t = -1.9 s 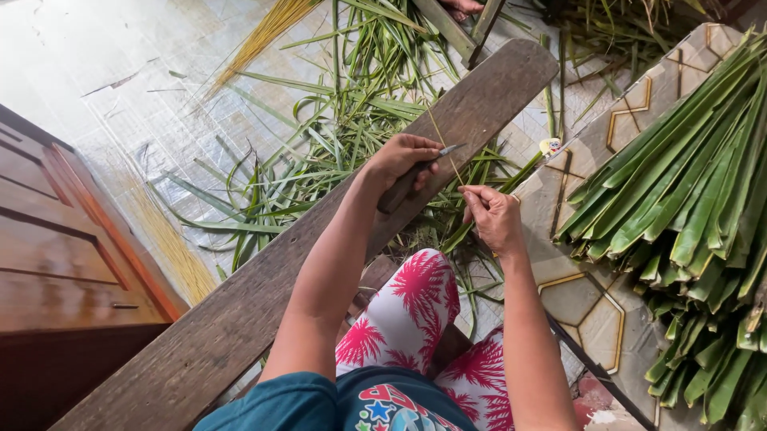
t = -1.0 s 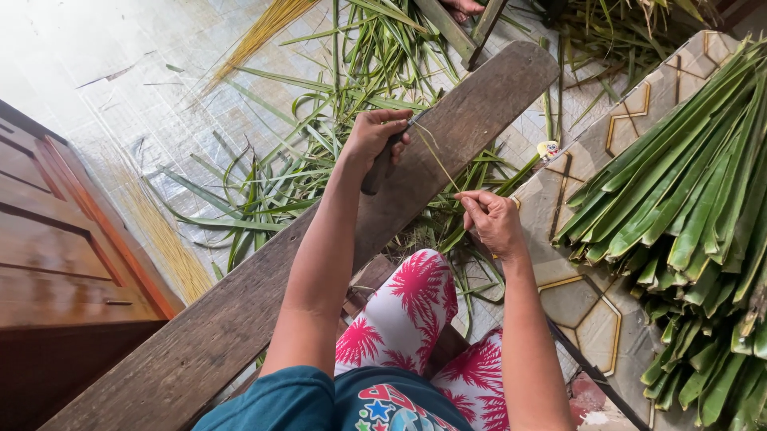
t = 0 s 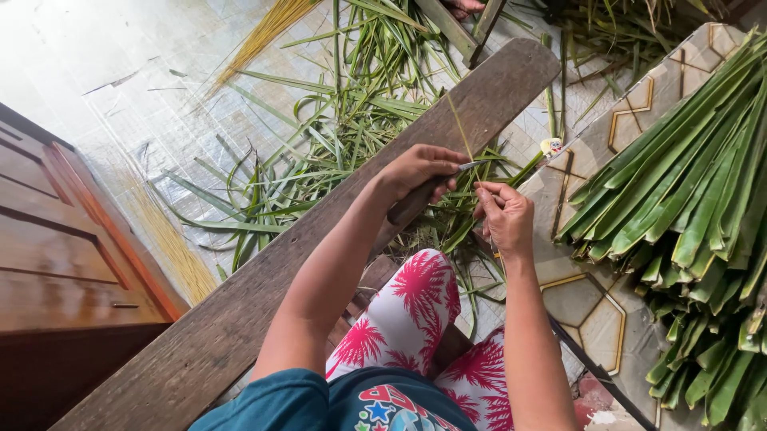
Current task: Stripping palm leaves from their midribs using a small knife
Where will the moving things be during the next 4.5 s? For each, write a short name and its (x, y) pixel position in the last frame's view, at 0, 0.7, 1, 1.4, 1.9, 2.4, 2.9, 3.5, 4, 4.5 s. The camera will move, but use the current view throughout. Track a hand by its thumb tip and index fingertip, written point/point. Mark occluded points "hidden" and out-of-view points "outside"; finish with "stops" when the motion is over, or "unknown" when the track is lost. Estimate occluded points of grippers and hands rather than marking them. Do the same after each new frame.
small knife with dark wooden handle: (428, 193) (411, 174) (389, 154) (366, 142) (425, 190) (435, 196) (430, 193) (397, 159) (371, 147) (427, 191)
thin yellow palm midrib: (469, 153) (455, 163) (450, 168) (450, 166) (466, 154) (464, 156) (463, 156) (450, 165) (458, 160) (462, 156)
left hand: (456, 169)/(465, 160) (432, 147)/(439, 138) (405, 127)/(408, 119) (372, 112)/(374, 103) (451, 165)/(459, 156) (466, 175)/(471, 170) (460, 168)/(465, 164) (416, 129)/(421, 122) (379, 108)/(384, 103) (456, 167)/(462, 161)
right hand: (479, 189)/(477, 184) (471, 195)/(465, 189) (468, 196)/(462, 193) (469, 196)/(463, 193) (480, 190)/(474, 185) (476, 190)/(472, 187) (478, 190)/(471, 185) (469, 194)/(462, 192) (475, 193)/(466, 190) (477, 190)/(470, 186)

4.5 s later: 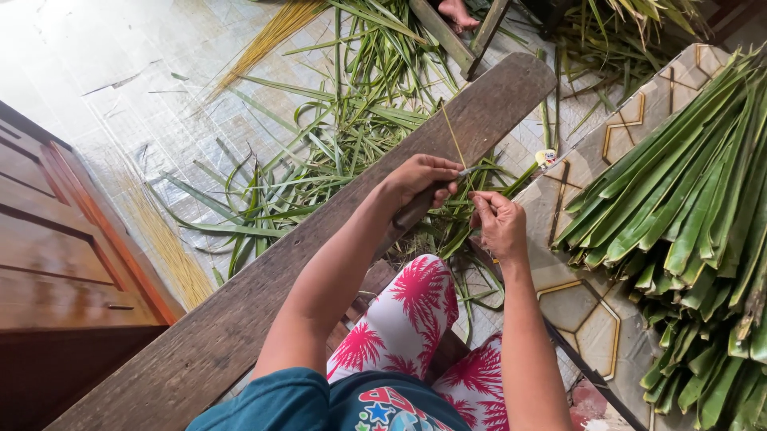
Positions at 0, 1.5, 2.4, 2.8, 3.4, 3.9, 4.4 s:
small knife with dark wooden handle: (428, 198) (425, 193) (398, 164) (394, 156) (416, 182) (428, 195) (391, 160)
thin yellow palm midrib: (463, 164) (464, 163) (453, 173) (448, 173) (467, 164) (463, 166) (452, 175)
left hand: (456, 174)/(463, 169) (454, 173)/(462, 166) (414, 133)/(419, 124) (409, 128)/(412, 117) (442, 159)/(448, 149) (457, 174)/(463, 169) (406, 128)/(410, 122)
right hand: (477, 197)/(471, 193) (479, 198)/(468, 196) (470, 202)/(463, 202) (467, 203)/(459, 204) (477, 200)/(473, 195) (475, 201)/(472, 195) (466, 205)/(463, 199)

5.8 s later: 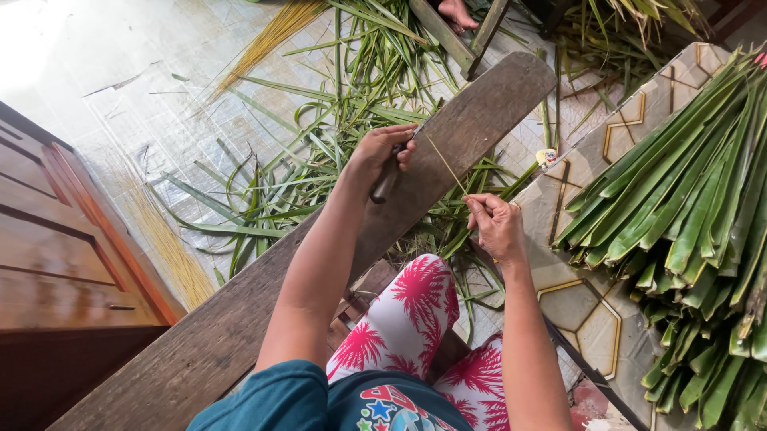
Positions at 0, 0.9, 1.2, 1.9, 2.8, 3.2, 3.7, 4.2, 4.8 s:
small knife with dark wooden handle: (394, 162) (430, 198) (419, 184) (367, 145) (413, 179) (410, 168) (435, 198) (395, 167) (372, 153)
thin yellow palm midrib: (453, 172) (467, 166) (461, 168) (455, 172) (450, 173) (479, 169) (469, 166) (454, 182) (452, 179)
left hand: (412, 133)/(416, 125) (460, 179)/(467, 172) (443, 163)/(450, 156) (368, 115)/(368, 104) (430, 162)/(440, 136) (428, 146)/(436, 113) (461, 180)/(470, 173) (415, 139)/(424, 131) (382, 115)/(387, 103)

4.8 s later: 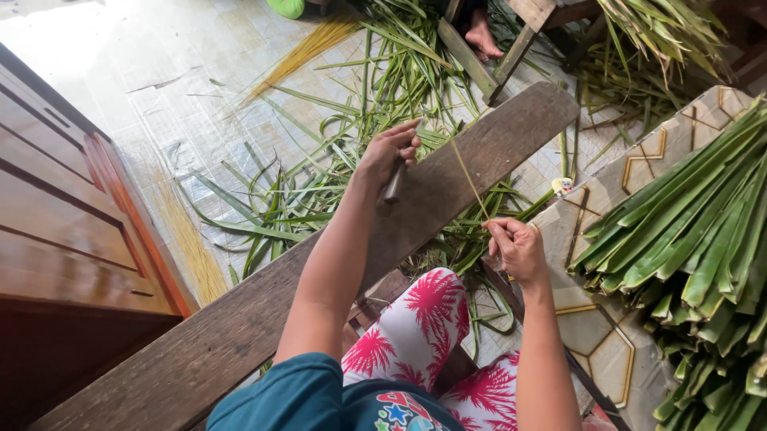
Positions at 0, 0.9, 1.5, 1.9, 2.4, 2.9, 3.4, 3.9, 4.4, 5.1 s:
small knife with dark wooden handle: (399, 165) (416, 177) (428, 187) (450, 210) (429, 190) (419, 174) (443, 203) (439, 197) (396, 161) (421, 179)
thin yellow palm midrib: (476, 195) (476, 197) (491, 189) (488, 183) (481, 192) (479, 196) (495, 187) (489, 190) (482, 193) (491, 185)
left hand: (413, 130)/(417, 119) (435, 148)/(441, 142) (454, 162)/(463, 155) (482, 190)/(486, 188) (458, 163)/(464, 161) (443, 143)/(447, 139) (475, 182)/(480, 176) (468, 173)/(473, 168) (403, 129)/(405, 122) (445, 157)/(455, 143)
right hand: (490, 225)/(484, 226) (488, 225)/(484, 221) (503, 219)/(493, 215) (502, 218)/(491, 219) (500, 223)/(491, 223) (496, 224)/(487, 224) (505, 218)/(497, 215) (499, 222)/(493, 218) (498, 225)/(492, 221) (499, 217)/(496, 213)

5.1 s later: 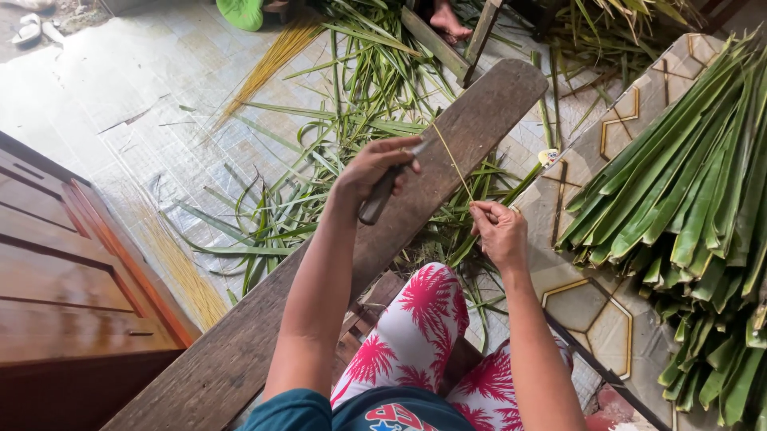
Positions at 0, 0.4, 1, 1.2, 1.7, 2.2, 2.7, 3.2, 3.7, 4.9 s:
small knife with dark wooden handle: (388, 182) (427, 210) (374, 169) (362, 165) (385, 181) (407, 195) (353, 150) (131, 206) (142, 303) (366, 200)
thin yellow palm midrib: (460, 176) (461, 181) (448, 186) (450, 182) (468, 172) (462, 175) (458, 171) hidden hidden hidden
left hand: (408, 156)/(417, 140) (453, 186)/(460, 181) (384, 133)/(388, 126) (367, 133)/(367, 124) (406, 151)/(408, 129) (462, 189)/(469, 177) (372, 125)/(371, 121) (146, 187)/(143, 185) (147, 298)/(141, 297) (400, 161)/(405, 162)
right hand: (472, 208)/(470, 204) (471, 209)/(469, 202) (468, 214)/(467, 208) (470, 212)/(469, 205) (478, 204)/(473, 200) (475, 208)/(474, 203) (480, 209)/(481, 210) (482, 213)/(481, 216) (482, 212)/(483, 216) (495, 246)/(492, 242)

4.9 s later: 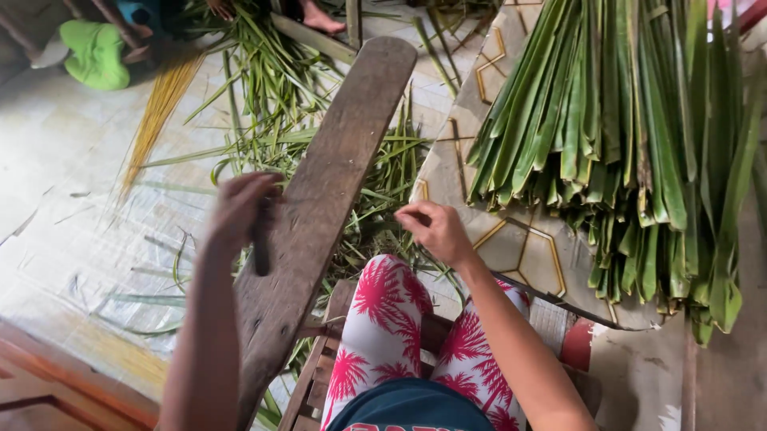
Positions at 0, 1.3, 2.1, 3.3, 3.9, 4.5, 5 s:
small knife with dark wooden handle: (260, 227) (370, 242) stops
long green palm leaf: hidden (535, 82) (554, 89) (600, 94) (602, 91) (617, 78) (629, 83)
left hand: (277, 177)/(284, 175) (388, 217)/(397, 221) (387, 213)/(395, 216) stops
right hand: (400, 219)/(397, 216) (491, 181)/(493, 192) (583, 190)/(576, 189) (564, 195)/(565, 196) (569, 186)/(570, 187) (614, 155)/(619, 153) (654, 155)/(657, 143)

